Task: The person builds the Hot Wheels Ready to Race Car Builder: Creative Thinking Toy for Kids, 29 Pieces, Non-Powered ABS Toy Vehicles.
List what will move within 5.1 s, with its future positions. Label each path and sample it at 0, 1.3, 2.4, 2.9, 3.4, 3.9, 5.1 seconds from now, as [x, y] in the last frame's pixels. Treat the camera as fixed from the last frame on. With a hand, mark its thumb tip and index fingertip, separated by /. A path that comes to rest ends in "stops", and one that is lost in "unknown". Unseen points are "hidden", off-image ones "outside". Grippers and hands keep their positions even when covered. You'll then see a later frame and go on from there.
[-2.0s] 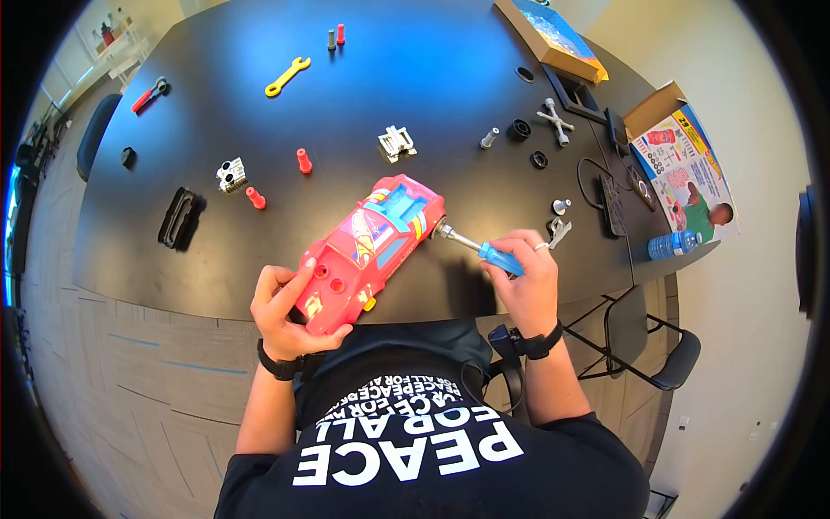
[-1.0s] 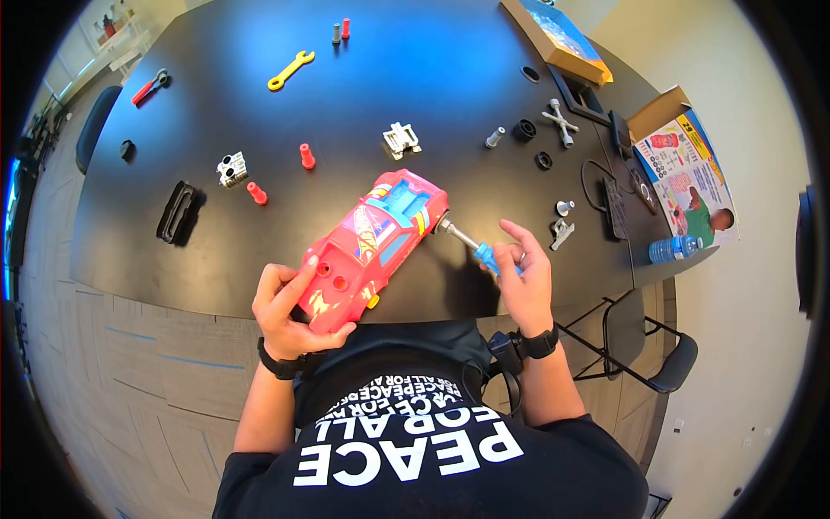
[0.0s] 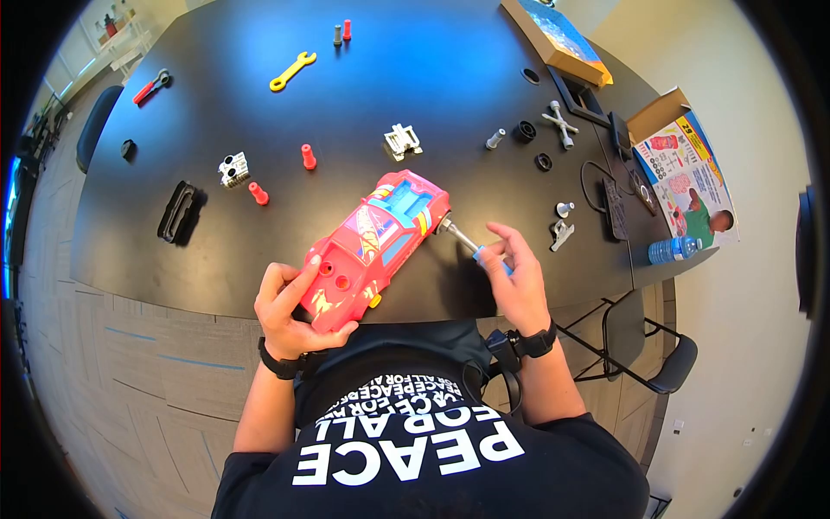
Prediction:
red toy car: [376, 249] [355, 227] [355, 219] [362, 218] [363, 228] [374, 223] [355, 203]
blue-handled toy screwdriver: [480, 252] [446, 260] [420, 266] [545, 155] [541, 181] [506, 211] [357, 224]
large black toy wheel: [524, 132] [392, 261] [340, 258] [338, 255] [339, 262] [339, 251] [334, 236]
small black wheel ring: [543, 162] [543, 162] [543, 162] [541, 161] [516, 181] [455, 229] hidden
left hand: [356, 319]/[316, 256] [323, 282]/[306, 240] [307, 270]/[304, 241] [304, 264]/[307, 242] [305, 270]/[309, 243] [299, 252]/[317, 232] [351, 253]/[320, 201]
right hand: [473, 256]/[485, 230] [398, 290]/[395, 221] [371, 259]/[379, 210] [534, 162]/[551, 138] [533, 185]/[537, 179] [462, 222]/[463, 193] [344, 229]/[329, 211]

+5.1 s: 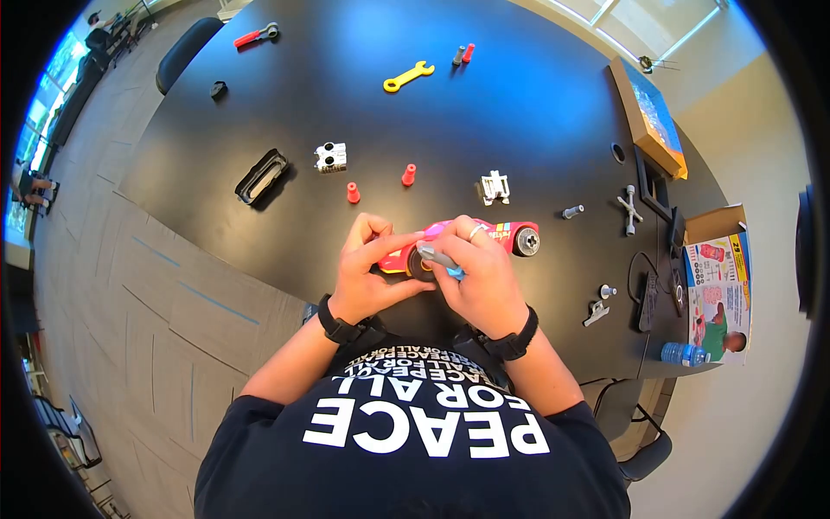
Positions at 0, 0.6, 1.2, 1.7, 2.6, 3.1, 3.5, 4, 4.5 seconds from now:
red toy car: [447, 241] [453, 249] [450, 258] [463, 258] [456, 240] [461, 244] [456, 244] [453, 246] [450, 247]
blue-handled toy screwdriver: [446, 263] [555, 271] [576, 220] [485, 290] [515, 290] [488, 295] [506, 295] [485, 289] [480, 286]
large black toy wheel: [420, 263] [420, 261] [416, 276] [430, 294] [433, 274] [439, 285] stops
long gray toy bolt: [572, 211] [572, 211] [566, 216] [444, 295] [440, 275] [445, 286] stops
left hand: [428, 281]/[419, 230] [430, 288]/[411, 231] [416, 284]/[408, 246] [422, 291]/[425, 259] [413, 285]/[422, 242] [410, 298]/[435, 255] [412, 296]/[439, 256] [412, 293]/[446, 262] [412, 300]/[442, 263]
right hand: [432, 263]/[427, 244] [521, 246]/[529, 229] [558, 218]/[565, 202] [447, 298]/[435, 283] [543, 297]/[534, 269] [517, 315]/[509, 282] [471, 324]/[489, 281] [495, 297]/[499, 266] [492, 292]/[500, 252]

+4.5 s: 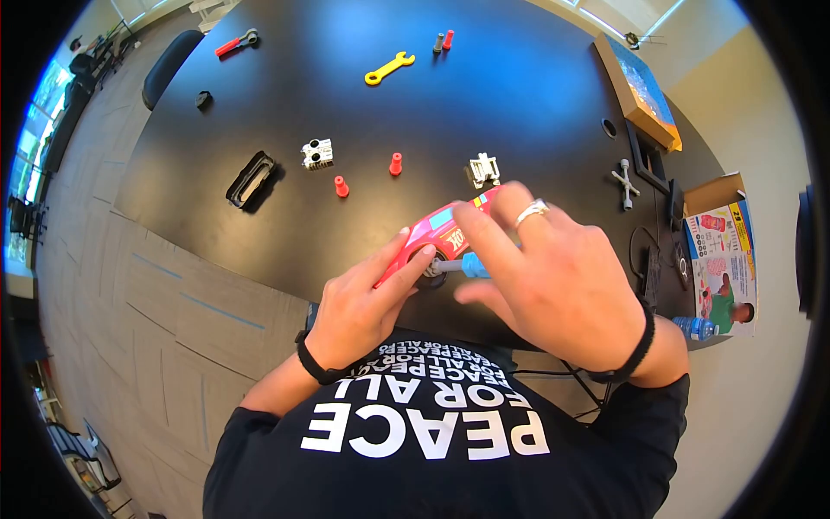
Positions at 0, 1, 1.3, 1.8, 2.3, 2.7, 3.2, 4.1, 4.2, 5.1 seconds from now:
red toy car: [438, 231] [452, 237] [450, 248] [453, 259] [432, 255] [432, 254] [453, 246] [423, 253] [436, 255] [446, 278]
blue-handled toy screwdriver: [468, 266] [468, 284] [477, 309] [564, 269] [512, 170] [539, 195] [610, 302] [566, 303] [564, 307] [534, 211]
large black toy wheel: [431, 272] [430, 279] [432, 289] hidden hidden hidden hidden hidden hidden [393, 334]
long gray toy bolt: [434, 269] [435, 279] [432, 296] hidden hidden hidden hidden hidden hidden hidden
gray toy bumper piece: [603, 288] [603, 288] [603, 288] [603, 288] [603, 288] [603, 288] [604, 286] [550, 278] [547, 278] [558, 225]
left hand: [405, 288]/[431, 247] [405, 292]/[424, 247] [400, 286]/[424, 259] [406, 294]/[431, 287] [394, 275]/[416, 249] [400, 275]/[417, 247] [419, 263]/[438, 236] [404, 267]/[449, 227] [416, 277]/[458, 226] [419, 299]/[442, 249]
right hand: [481, 271]/[486, 229] [472, 296]/[502, 276] [486, 323]/[523, 314] [529, 255]/[548, 260] [498, 168]/[507, 166] [517, 193]/[524, 193] [599, 290]/[617, 278] [547, 291]/[545, 278] [541, 287]/[541, 281] [505, 207]/[510, 192]

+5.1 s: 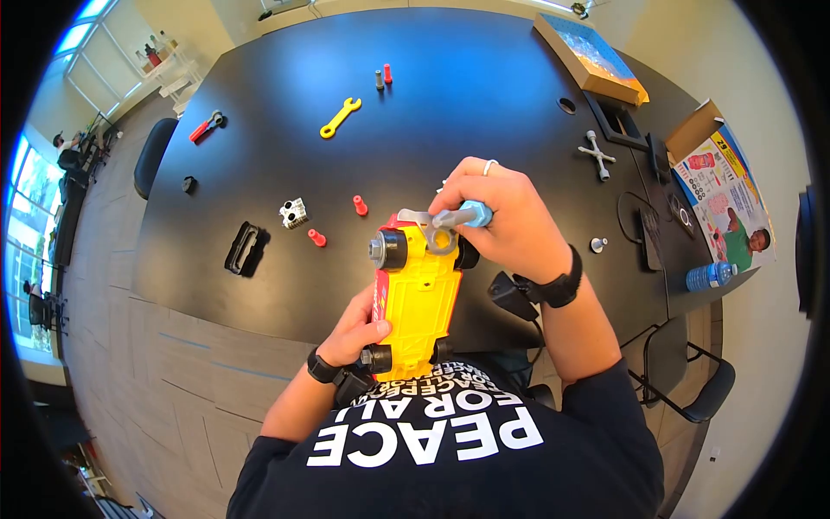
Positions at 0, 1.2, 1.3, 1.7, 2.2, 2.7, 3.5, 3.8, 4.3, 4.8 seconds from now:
red toy car: [415, 298] [381, 285] [384, 281] [380, 288] [384, 288] [395, 289] [394, 286] [387, 284] [374, 272] [381, 270]
blue-handled toy screwdriver: [468, 215] [584, 267] [584, 257] [586, 230] [539, 196] [455, 239] [464, 234] [457, 241] [459, 251] [463, 265]
large black toy wheel: [377, 358] [357, 338] [360, 336] [352, 346] [355, 347] [365, 343] [372, 347] [377, 352] hidden hidden
gray toy bumper piece: [431, 228] [387, 208] [391, 205] [371, 217] [373, 218] [386, 214] [383, 212] [381, 213] [388, 216] [403, 221]
short gray toy screw: [598, 244] [598, 244] [600, 235] [574, 208] [533, 205] [417, 202] [395, 226] [395, 228] [399, 234] [408, 241]
left hand: [389, 322]/[410, 272] [354, 294]/[383, 264] [356, 293]/[385, 260] [347, 305]/[372, 267] [349, 308]/[374, 266] [360, 300]/[391, 266] [369, 307]/[384, 260] [382, 316]/[372, 257] [387, 320]/[354, 258] [394, 323]/[354, 254]
right hand: [440, 221]/[439, 205] [573, 269]/[589, 241] [575, 261]/[591, 234] [580, 235]/[589, 213] [535, 200]/[533, 183] [412, 215]/[420, 183] [474, 244]/[474, 217] [474, 254]/[469, 226] [468, 257]/[480, 208] [461, 264]/[463, 230]

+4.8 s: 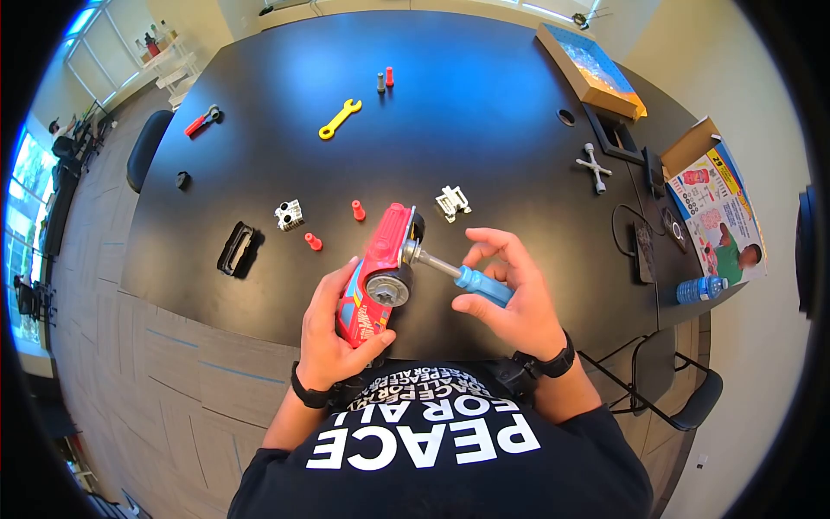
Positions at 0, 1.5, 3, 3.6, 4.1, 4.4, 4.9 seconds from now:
red toy car: [377, 276] [406, 292] stops
blue-handled toy screwdriver: [466, 276] [497, 240] [536, 275] [533, 271] [530, 271] [530, 276] [538, 274]
chrome engine piece with two holes: [288, 214] [288, 214] [313, 245] [303, 257] [255, 287] [227, 305] [227, 305]
left hand: [393, 331]/[354, 261] [385, 310]/[373, 251] [314, 249]/[304, 226] [298, 272]/[307, 241] [332, 272]/[329, 252] [325, 269]/[322, 256] [203, 312]/[170, 305]
right hand: [464, 275]/[467, 241] [476, 242]/[480, 225] [517, 272]/[520, 265] [514, 268]/[517, 262] [509, 268]/[512, 263] [510, 274]/[512, 268] [518, 271]/[520, 266]

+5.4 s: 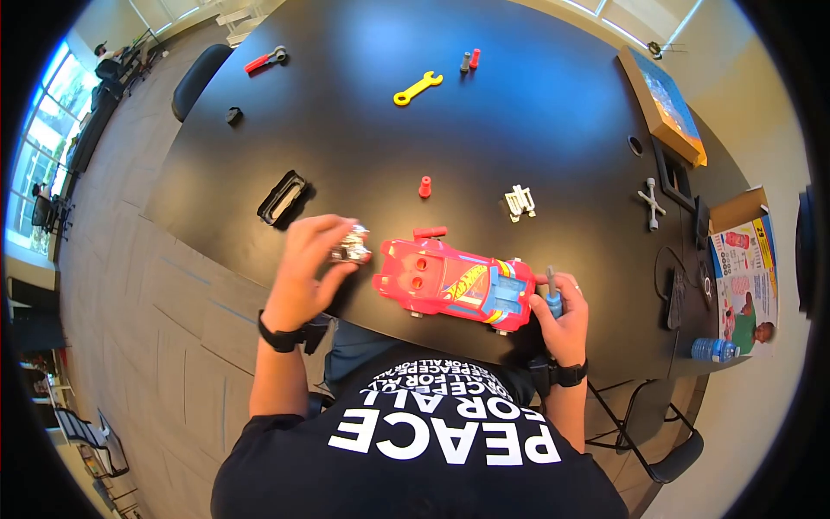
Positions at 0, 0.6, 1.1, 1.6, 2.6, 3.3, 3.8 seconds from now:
red toy car: [455, 284] [455, 284] [455, 284] [455, 284] [498, 294] [471, 297] [474, 298]
blue-handled toy screwdriver: [554, 297] [562, 302] [563, 298] [583, 300] [573, 279] [485, 256] [469, 261]
chrome engine piece with two holes: [350, 244] [416, 265] [460, 279] [460, 279] [470, 287] [463, 296] [461, 296]
red toy bolt: [429, 232] [429, 232] [429, 232] [428, 232] [455, 273] hidden hidden
left hand: [353, 262]/[352, 219] [416, 275]/[412, 231] [441, 314]/[466, 251] [410, 232]/[436, 218] [465, 281]/[495, 226] [467, 271]/[475, 243] [459, 271]/[482, 239]
right hand: [529, 293]/[538, 278] [541, 297]/[549, 285] [540, 292]/[549, 281] [562, 294]/[573, 281] [566, 290]/[582, 266] [482, 268]/[484, 236] [450, 283]/[474, 237]

